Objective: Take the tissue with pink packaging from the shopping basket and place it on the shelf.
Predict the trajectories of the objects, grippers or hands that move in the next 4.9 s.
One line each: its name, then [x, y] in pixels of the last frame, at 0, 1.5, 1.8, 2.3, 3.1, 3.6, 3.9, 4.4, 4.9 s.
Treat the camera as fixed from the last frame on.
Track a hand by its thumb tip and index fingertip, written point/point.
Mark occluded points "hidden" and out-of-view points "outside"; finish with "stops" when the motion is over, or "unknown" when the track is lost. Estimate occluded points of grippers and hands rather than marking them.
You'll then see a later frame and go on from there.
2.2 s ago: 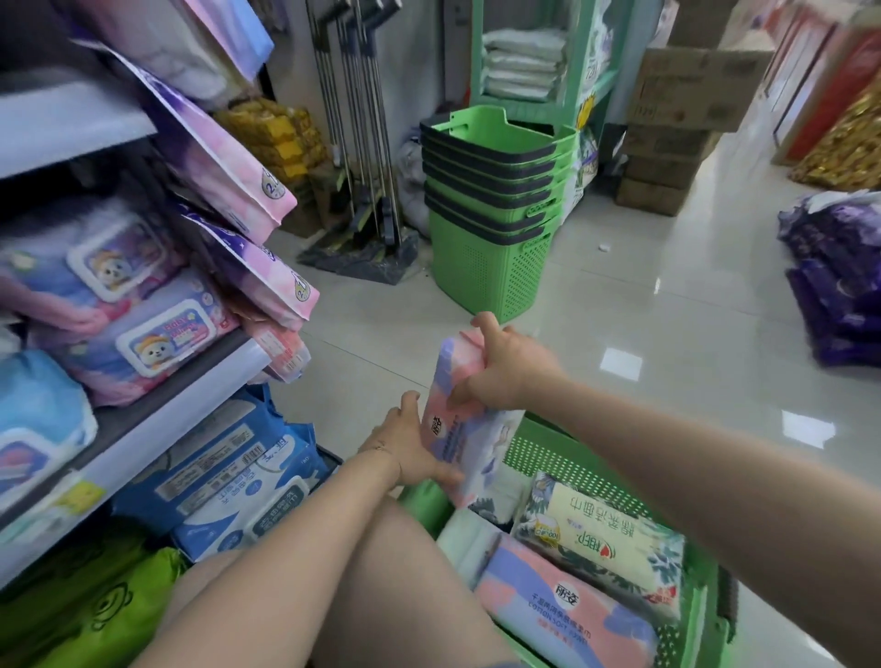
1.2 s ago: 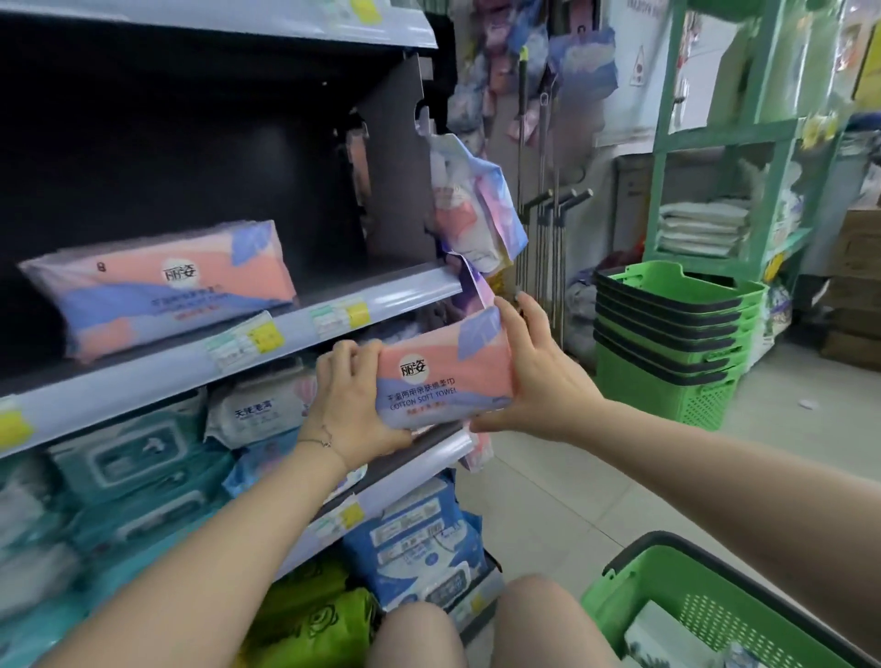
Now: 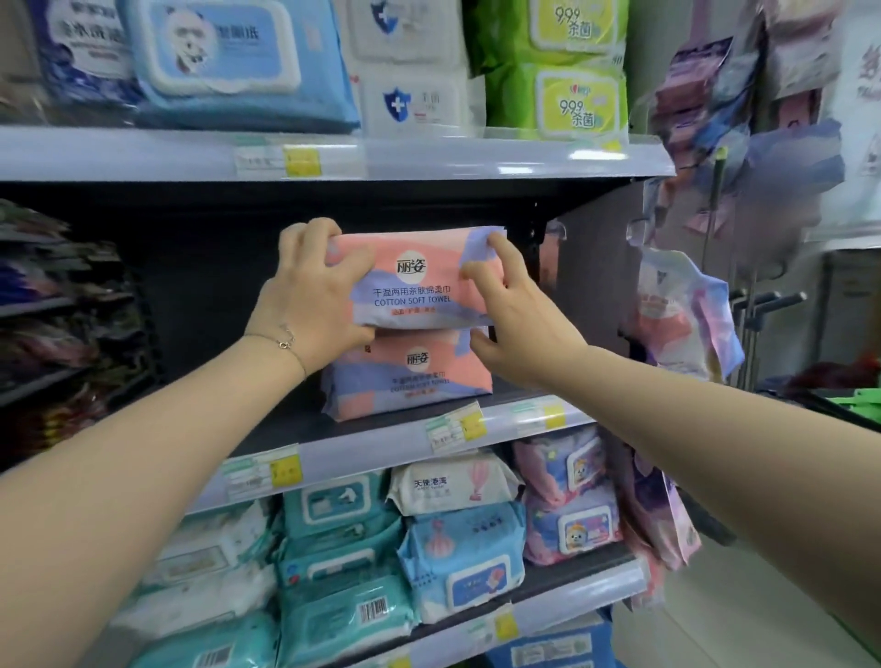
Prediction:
pink and blue tissue pack: [417, 280] [389, 293] stops
left hand: [364, 340]/[359, 281] [527, 394]/[519, 381] [657, 497]/[652, 467] outside outside outside outside outside outside
right hand: [484, 331]/[463, 282] [573, 403]/[573, 396] [706, 499]/[708, 492] outside outside outside outside outside outside

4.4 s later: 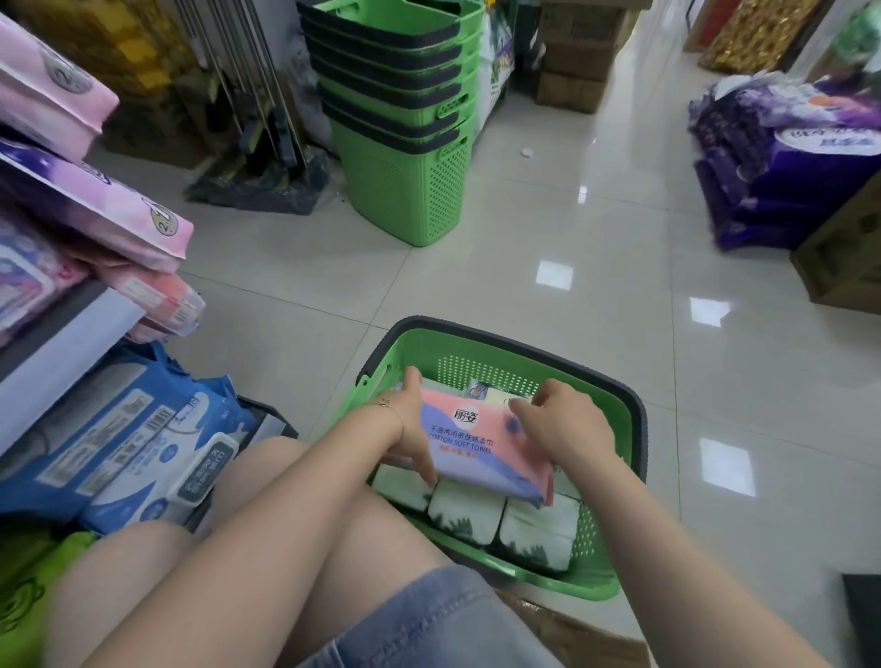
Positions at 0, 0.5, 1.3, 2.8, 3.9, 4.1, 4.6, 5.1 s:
pink and blue tissue pack: [475, 443] [360, 368] outside hidden hidden hidden hidden hidden
left hand: [437, 475]/[416, 384] [347, 398]/[308, 310] outside unknown
right hand: [521, 403]/[537, 409] [400, 333]/[446, 316] outside unknown

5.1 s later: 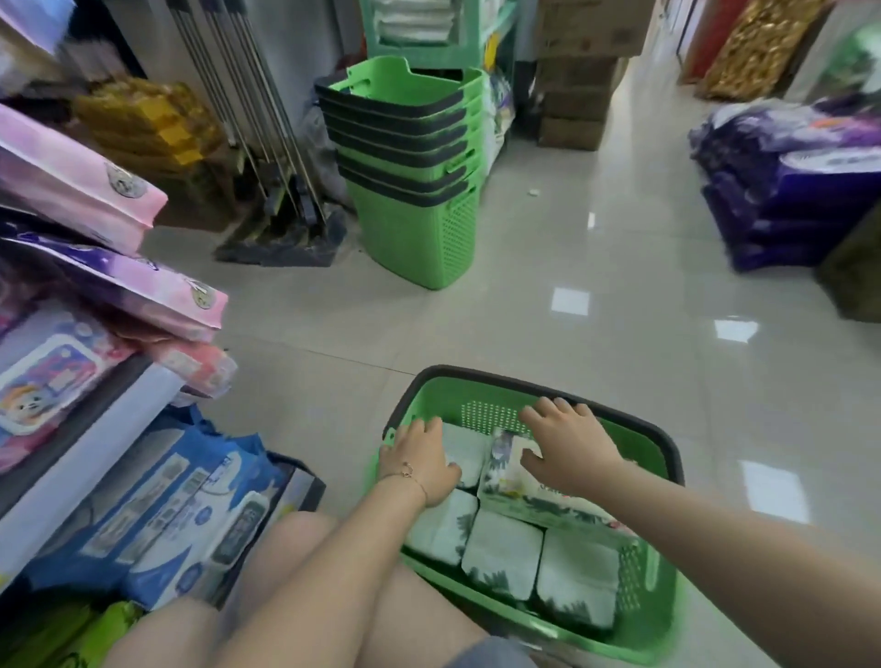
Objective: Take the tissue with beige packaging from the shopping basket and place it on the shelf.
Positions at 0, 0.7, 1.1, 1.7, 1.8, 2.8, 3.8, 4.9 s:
beige leaf-print tissue pack: [551, 485] [553, 472] [501, 451] [369, 365] [330, 352] outside outside outside
left hand: [456, 460]/[440, 426] [511, 489]/[491, 477] [474, 441]/[454, 422] [322, 337]/[275, 305] [277, 341]/[239, 317] unknown
right hand: [521, 446]/[525, 420] [560, 495]/[598, 448] [513, 511]/[546, 414] [383, 422]/[431, 374] [341, 411]/[395, 370] unknown

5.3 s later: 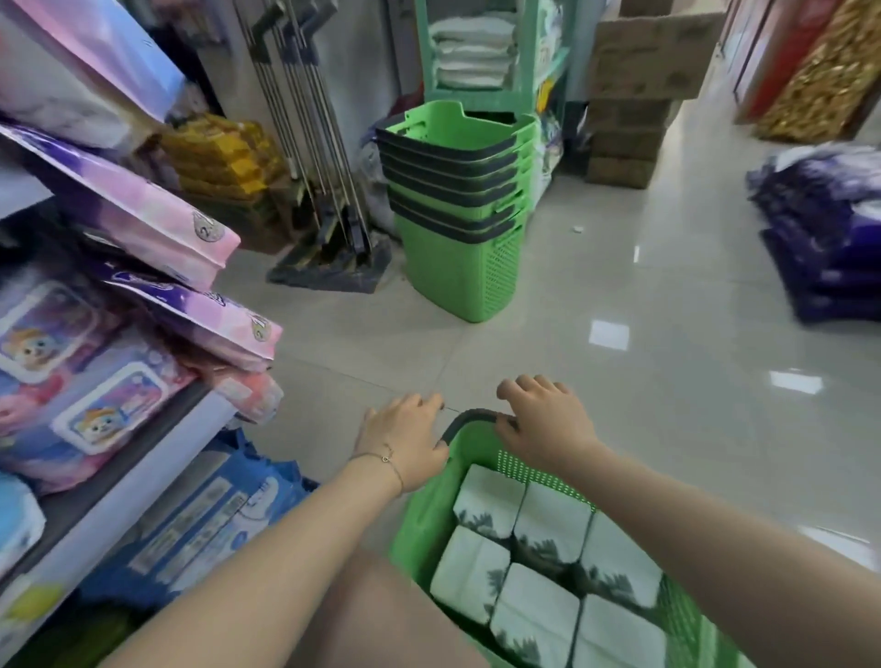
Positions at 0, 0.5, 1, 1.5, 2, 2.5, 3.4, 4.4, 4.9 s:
beige leaf-print tissue pack: [552, 523] [552, 523] [539, 528] [539, 502] [501, 462] [333, 368] outside outside outside
left hand: [447, 433]/[443, 401] [498, 512]/[493, 485] [493, 505]/[485, 485] [479, 497]/[469, 476] [481, 480]/[448, 402] [316, 477]/[248, 342] unknown
right hand: [498, 408]/[498, 391] [545, 522]/[548, 481] [547, 565]/[544, 476] [530, 513]/[531, 439] [478, 440]/[474, 369] [292, 315]/[322, 247] outside outside outside/[17, 273]

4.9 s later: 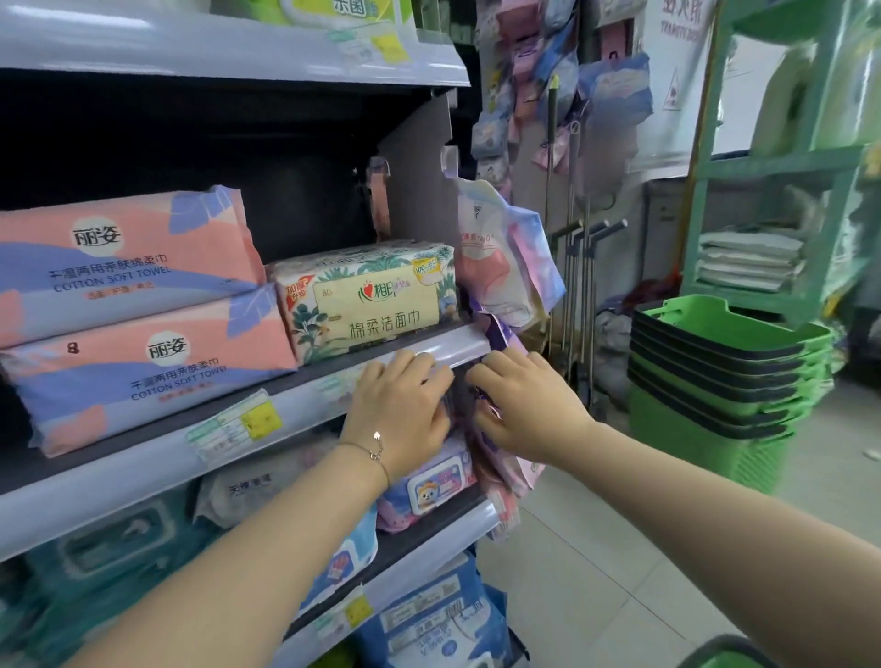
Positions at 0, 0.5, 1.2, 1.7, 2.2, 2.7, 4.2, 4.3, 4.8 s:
beige leaf-print tissue pack: outside outside outside outside outside outside [619, 503] [606, 487] [520, 383]
left hand: [438, 409]/[433, 395] [606, 538]/[603, 509] outside outside outside outside [589, 607]/[553, 462] [566, 584]/[545, 443] [472, 478]/[470, 351]
right hand: [485, 409]/[487, 399] [643, 539]/[640, 518] outside outside outside outside [668, 469]/[674, 448] [670, 462]/[663, 447] [570, 393]/[588, 352]

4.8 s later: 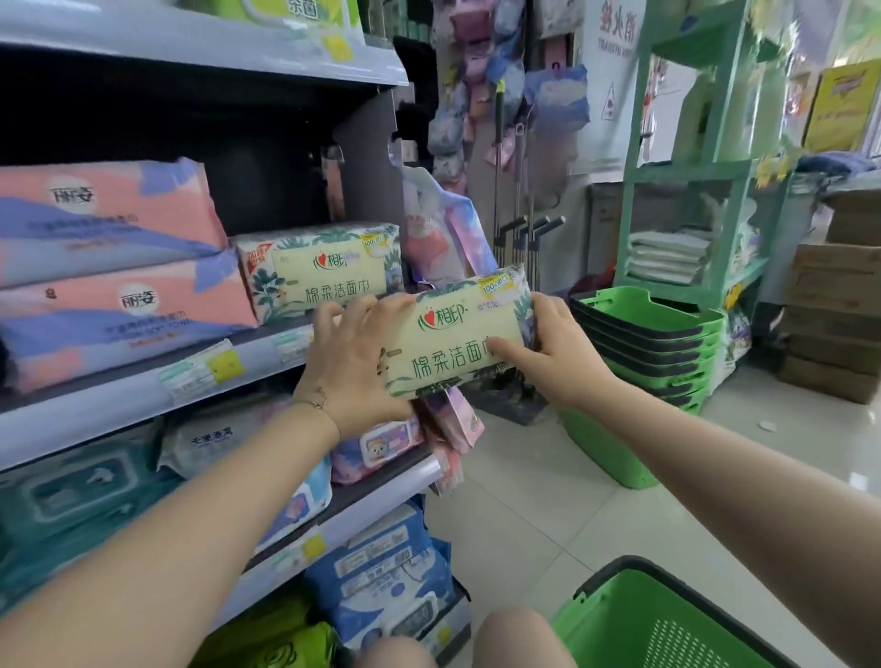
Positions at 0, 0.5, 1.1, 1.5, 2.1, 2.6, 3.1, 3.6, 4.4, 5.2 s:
beige leaf-print tissue pack: [452, 333] [370, 266] [343, 261] [339, 262] [340, 267] [340, 267] [340, 267] hidden hidden hidden
left hand: [411, 405]/[410, 303] [328, 326]/[332, 246] [329, 312]/[313, 250] [325, 284]/[320, 257] [361, 320]/[377, 299] [501, 390]/[507, 363] [619, 512]/[629, 490] [663, 650]/[666, 618] outside [661, 641]/[662, 611]
right hand: [489, 339]/[507, 310] [410, 272]/[442, 221] [386, 269]/[397, 253] [384, 267]/[391, 263] [418, 303]/[422, 292] [537, 394]/[542, 385] [652, 497]/[653, 478] [688, 648]/[687, 622] outside outside/[695, 632]

